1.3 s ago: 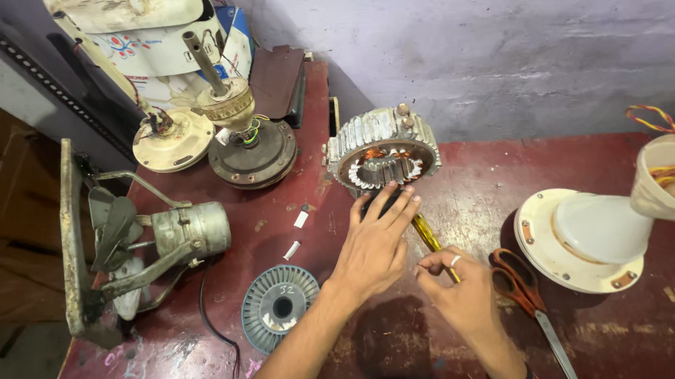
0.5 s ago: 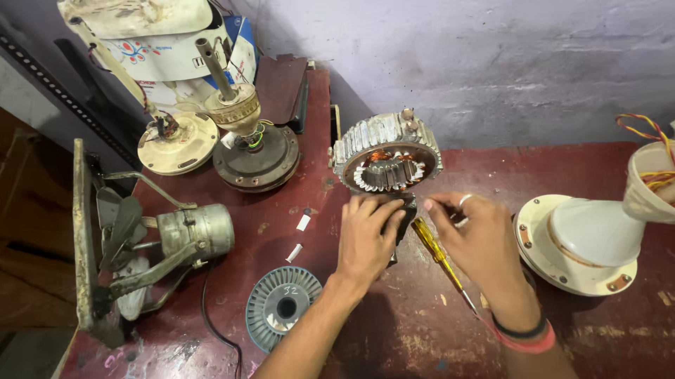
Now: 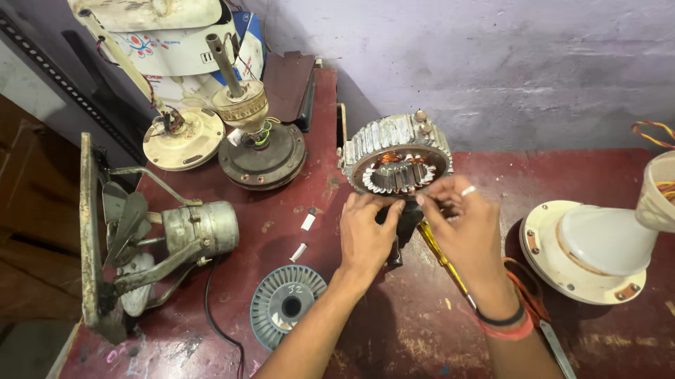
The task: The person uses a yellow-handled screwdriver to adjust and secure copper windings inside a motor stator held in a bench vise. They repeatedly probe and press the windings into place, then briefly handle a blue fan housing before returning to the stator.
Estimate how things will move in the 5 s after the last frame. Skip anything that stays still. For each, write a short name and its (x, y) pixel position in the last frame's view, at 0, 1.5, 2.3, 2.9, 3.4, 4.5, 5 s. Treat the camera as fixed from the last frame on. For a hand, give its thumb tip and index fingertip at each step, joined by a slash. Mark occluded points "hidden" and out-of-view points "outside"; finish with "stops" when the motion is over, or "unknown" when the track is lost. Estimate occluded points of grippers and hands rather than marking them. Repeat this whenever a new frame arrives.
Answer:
thin copper wire strand: (417, 196) (406, 167) (401, 203) (409, 195) (418, 189) hidden hidden
left hand: (400, 205)/(396, 203) (358, 133)/(382, 136) (352, 139)/(374, 139) (352, 140)/(375, 139) (351, 132)/(383, 140) (353, 133)/(387, 141) (345, 140)/(367, 141)
right hand: (422, 198)/(428, 191) (399, 199)/(407, 163) (401, 209)/(414, 202) (411, 197)/(414, 198) (423, 194)/(427, 190) (404, 193)/(437, 128) (413, 197)/(416, 157)

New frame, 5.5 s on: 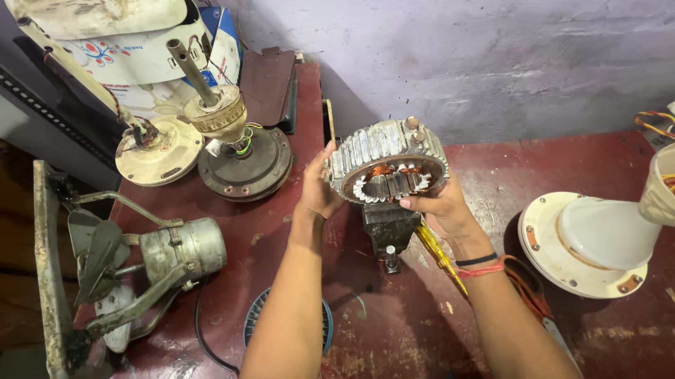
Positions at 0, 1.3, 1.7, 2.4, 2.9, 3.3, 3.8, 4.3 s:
thin copper wire strand: hidden (428, 229) (447, 262) hidden hidden hidden hidden (418, 205)
left hand: (329, 144)/(354, 143) (435, 236)/(415, 233) (451, 276)/(452, 273) (406, 370)/(406, 360) outside/(393, 369) (376, 289)/(331, 252) (399, 201)/(371, 174) (398, 203)/(369, 173)
right hand: (403, 204)/(407, 159) (408, 202)/(404, 165) (416, 198)/(409, 164) (412, 200)/(408, 165) (409, 202)/(406, 165) (415, 213)/(421, 154) (404, 205)/(403, 169) (419, 208)/(437, 184)

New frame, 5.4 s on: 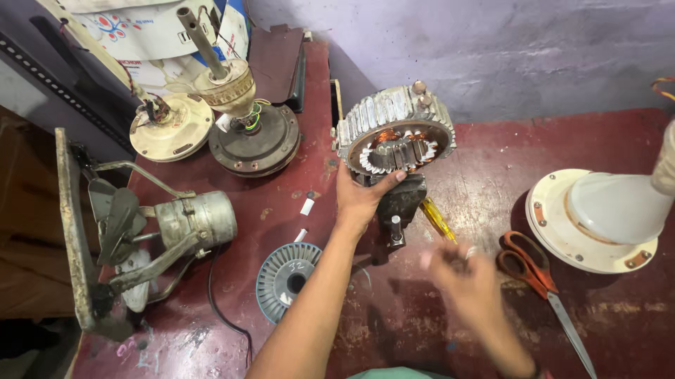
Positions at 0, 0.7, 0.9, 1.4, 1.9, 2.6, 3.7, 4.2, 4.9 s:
thin copper wire strand: (427, 255) (431, 296) (428, 269) (418, 181) (413, 166) (409, 164) (433, 253) (411, 189) (430, 192)
left hand: (404, 173)/(375, 146) (405, 174)/(377, 148) (405, 175)/(378, 149) (322, 141)/(348, 130) (342, 115)/(375, 115) (343, 117)/(375, 117) (353, 108)/(381, 112) (353, 117)/(378, 114) (352, 123)/(372, 116)
right hand: (427, 261)/(431, 252) (431, 297)/(433, 299) (446, 279)/(450, 270) (421, 184)/(427, 179) (414, 166)/(423, 170) (411, 166)/(419, 169) (436, 255)/(442, 256) (415, 194)/(435, 175) (439, 200)/(432, 192)

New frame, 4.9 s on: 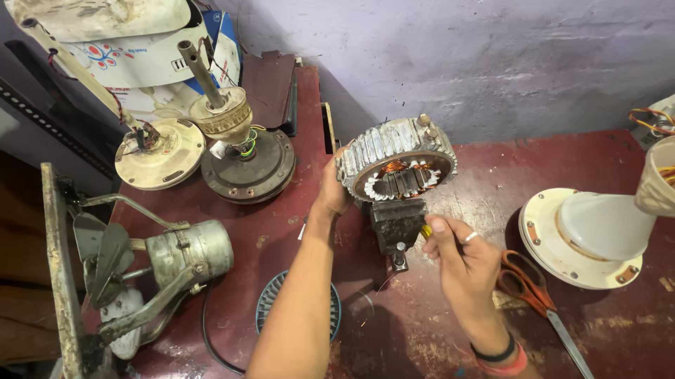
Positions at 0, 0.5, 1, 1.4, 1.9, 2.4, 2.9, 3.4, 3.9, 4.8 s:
thin copper wire strand: (429, 218) (431, 225) (433, 232) (444, 248) (430, 248) (414, 249) (397, 249) (403, 280) (409, 311) (415, 231)
left hand: (346, 148)/(365, 141) (343, 149)/(362, 146) (344, 149)/(365, 146) (346, 150)/(367, 147) (334, 140)/(353, 137) (357, 210)/(357, 207) (398, 258)/(393, 246) (419, 326)/(405, 307) (407, 318)/(402, 307) (404, 221)/(416, 200)
right hand: (439, 226)/(431, 218) (461, 227)/(470, 209) (436, 238)/(427, 239) (448, 251)/(440, 259) (435, 284)/(450, 265) (414, 200)/(424, 129) (407, 200)/(412, 150) (405, 209)/(406, 167) (412, 214)/(404, 178) (422, 228)/(434, 227)

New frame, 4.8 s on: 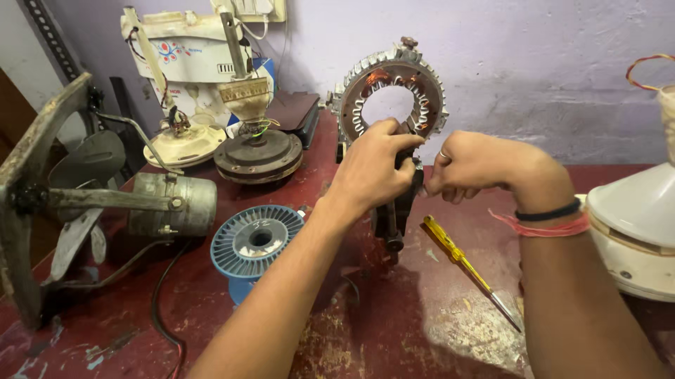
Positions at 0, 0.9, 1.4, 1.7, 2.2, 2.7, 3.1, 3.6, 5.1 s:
thin copper wire strand: (423, 187) (419, 179) (426, 181) (435, 185) (414, 132) (417, 130) (415, 119) (404, 119) (425, 141)
left hand: (408, 159)/(421, 136) (406, 153)/(413, 128) (402, 150)/(413, 126) (405, 155)/(419, 133) (404, 147)/(406, 130) (400, 134)/(391, 133) (346, 98)/(346, 102) (306, 100)/(363, 110) (333, 97)/(380, 98)
right hand: (432, 191)/(446, 195) (428, 183)/(449, 178) (432, 186)/(447, 194) (439, 184)/(451, 189) (421, 129)/(419, 121) (429, 127)/(426, 121) (425, 116)/(408, 102) (414, 122)/(390, 101) (437, 135)/(431, 134)

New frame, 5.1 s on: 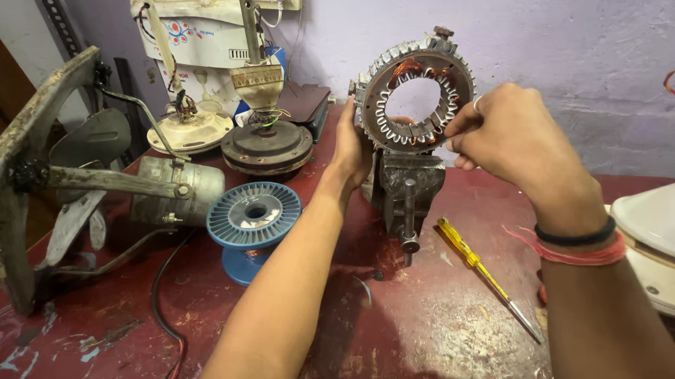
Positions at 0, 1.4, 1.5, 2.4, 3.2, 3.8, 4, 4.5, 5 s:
thin copper wire strand: (445, 143) hidden hidden (452, 150) (429, 125) (431, 126) (433, 133) (445, 160) (422, 149)
left hand: (349, 96)/(395, 100) (352, 94)/(403, 108) (350, 97)/(397, 108) (458, 157)/(425, 152) (424, 135)/(421, 123) (423, 130)/(425, 120) (426, 137)/(429, 131) (434, 166)/(441, 157) (415, 160)/(414, 149)
right hand: (458, 137)/(452, 136) (436, 135)/(434, 89) (437, 134)/(435, 89) (458, 114)/(432, 90) (452, 117)/(432, 92) (453, 118)/(434, 95) (452, 118)/(435, 97) (444, 124)/(437, 101) (430, 140)/(431, 108)

